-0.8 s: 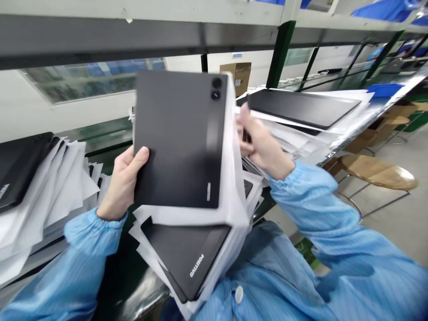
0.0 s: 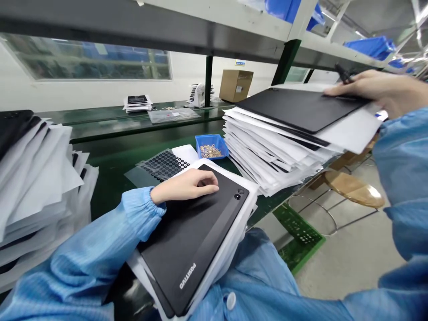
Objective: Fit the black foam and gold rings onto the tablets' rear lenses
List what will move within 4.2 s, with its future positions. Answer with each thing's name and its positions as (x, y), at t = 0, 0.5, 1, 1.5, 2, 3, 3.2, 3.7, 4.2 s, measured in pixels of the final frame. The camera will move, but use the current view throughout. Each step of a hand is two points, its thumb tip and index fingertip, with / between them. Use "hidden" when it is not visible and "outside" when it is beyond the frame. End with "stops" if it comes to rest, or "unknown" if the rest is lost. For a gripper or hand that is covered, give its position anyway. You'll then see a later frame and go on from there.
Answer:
black tablet with white protective sheet: (301, 107) (293, 115) stops
black tweezers: (343, 75) (305, 152) (265, 174) (265, 175) (265, 174) (262, 172) (261, 171) (261, 169) (261, 166)
left hand: (220, 188)/(215, 192) (226, 221)/(232, 199) (231, 228)/(241, 206) (231, 231)/(241, 208) (229, 231)/(239, 207) stops
right hand: (322, 88)/(333, 99) (310, 123)/(292, 151) (244, 178)/(250, 181) (246, 181)/(251, 183) (245, 182)/(250, 183) (245, 183)/(249, 183) (242, 181)/(250, 182) (242, 179)/(246, 182) (247, 171)/(250, 179)

